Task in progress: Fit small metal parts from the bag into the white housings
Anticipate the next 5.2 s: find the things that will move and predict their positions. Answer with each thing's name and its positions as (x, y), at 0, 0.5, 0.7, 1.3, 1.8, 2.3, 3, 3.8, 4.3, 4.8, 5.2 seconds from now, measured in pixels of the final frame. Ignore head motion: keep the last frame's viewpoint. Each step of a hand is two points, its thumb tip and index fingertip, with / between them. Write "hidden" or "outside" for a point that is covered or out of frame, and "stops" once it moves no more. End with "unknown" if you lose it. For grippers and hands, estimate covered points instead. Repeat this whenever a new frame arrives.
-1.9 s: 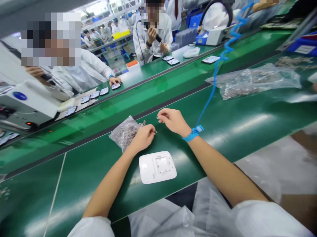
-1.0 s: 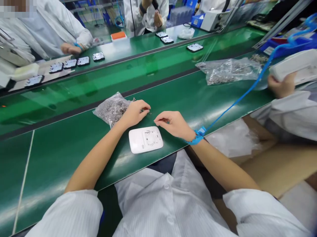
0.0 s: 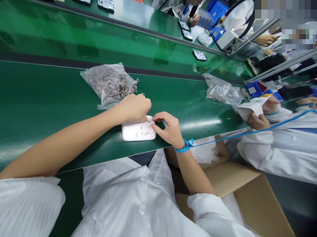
white plastic housing: (139, 129) (139, 129) (139, 129) (139, 129) (139, 129) (139, 129) (140, 129) (140, 129) (144, 135) (133, 140) (12, 134)
left hand: (144, 118)/(142, 117) (143, 118)/(141, 118) (144, 117)/(141, 118) (143, 118)/(142, 118) (144, 118)/(142, 117) (145, 120)/(143, 117) (143, 118)/(140, 116) (143, 117)/(140, 118) (144, 124)/(140, 121) (129, 124)/(122, 126) (18, 115)/(7, 119)
right hand: (152, 123)/(152, 122) (153, 122)/(149, 125) (153, 123)/(149, 123) (154, 121)/(150, 119) (152, 120)/(150, 119) (155, 125)/(153, 122) (155, 127)/(149, 125) (152, 123)/(151, 119) (152, 125)/(150, 119) (150, 119)/(152, 114) (149, 100)/(151, 97)

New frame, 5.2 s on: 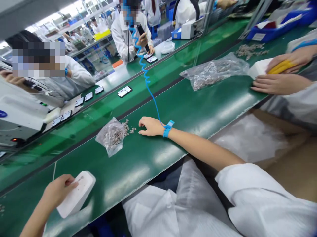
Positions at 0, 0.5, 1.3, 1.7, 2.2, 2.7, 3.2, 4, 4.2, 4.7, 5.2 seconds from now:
white plastic housing: (76, 194) (65, 193) stops
white plastic housing: (263, 69) (263, 69) (263, 69) (263, 69) (263, 69) (263, 69) (263, 69) (159, 148) (160, 149) (163, 151) (162, 152)
small metal part: hidden hidden hidden hidden hidden (132, 134) (141, 136) (160, 140) (161, 142) (158, 145) (158, 145)
left hand: (78, 181)/(75, 185) (142, 141)/(141, 142) (142, 141)/(137, 133) (142, 141)/(139, 136) (141, 141)/(135, 135) (133, 137)/(133, 137) (158, 113)/(157, 113) (151, 143)/(149, 136) (154, 139)/(156, 137) (154, 143)/(155, 143) (156, 144)/(154, 144)
right hand: (142, 131)/(142, 127) (139, 125)/(138, 126) (138, 125)/(136, 128) (133, 126)/(131, 127) (132, 127)/(132, 129) (133, 133)/(134, 134) (169, 134)/(170, 136) (162, 138)/(162, 139) (162, 141)/(163, 142) (159, 144)/(160, 146) (158, 146)/(161, 145)

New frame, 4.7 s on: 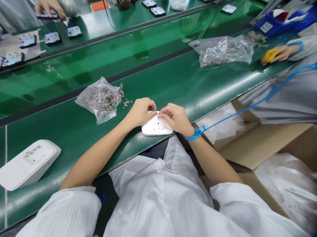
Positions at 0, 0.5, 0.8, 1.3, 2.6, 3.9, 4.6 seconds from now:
small metal part: (158, 115) (158, 116) (161, 116) (160, 117) hidden (176, 116) (174, 117)
left hand: (155, 113)/(155, 113) (156, 115)/(153, 115) (155, 115)/(153, 114) (156, 116)/(153, 114) (159, 117)/(158, 117) (174, 115)/(174, 116) (174, 115)/(173, 118)
right hand: (160, 114)/(161, 117) (158, 117)/(162, 116) (165, 117)/(162, 119) (164, 118)/(161, 122) (178, 115)/(171, 111) (179, 117)/(176, 116) (173, 120)/(175, 120)

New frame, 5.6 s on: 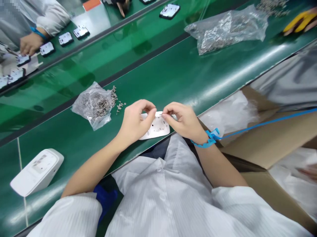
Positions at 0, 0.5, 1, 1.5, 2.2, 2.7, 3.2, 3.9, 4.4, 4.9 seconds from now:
left hand: (154, 110)/(156, 112) (153, 110)/(155, 113) (157, 115)/(155, 116) (156, 116)/(155, 118) (156, 118)/(156, 118) (154, 120)/(155, 117) (154, 118)/(154, 118) (153, 117)/(154, 118) (152, 118)/(154, 116) (156, 117)/(154, 117)
right hand: (163, 115)/(163, 118) (161, 116)/(160, 119) (160, 117)/(161, 118) (164, 119)/(161, 123) (164, 116)/(161, 116) (169, 113)/(167, 108) (166, 115)/(163, 113) (165, 116)/(161, 114) stops

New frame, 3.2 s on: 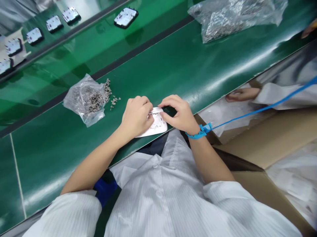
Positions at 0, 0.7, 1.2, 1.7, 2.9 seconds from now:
white plastic housing: (152, 123) (152, 123) (152, 123) (152, 123) (70, 154)
left hand: (150, 114)/(150, 114) (149, 114)/(150, 114) (148, 114)/(150, 113) (152, 114)/(150, 114) (72, 141)/(73, 141)
right hand: (163, 112)/(159, 109) (161, 113)/(157, 110) (161, 113)/(157, 110) (160, 115)/(156, 111) (154, 114)/(154, 114)

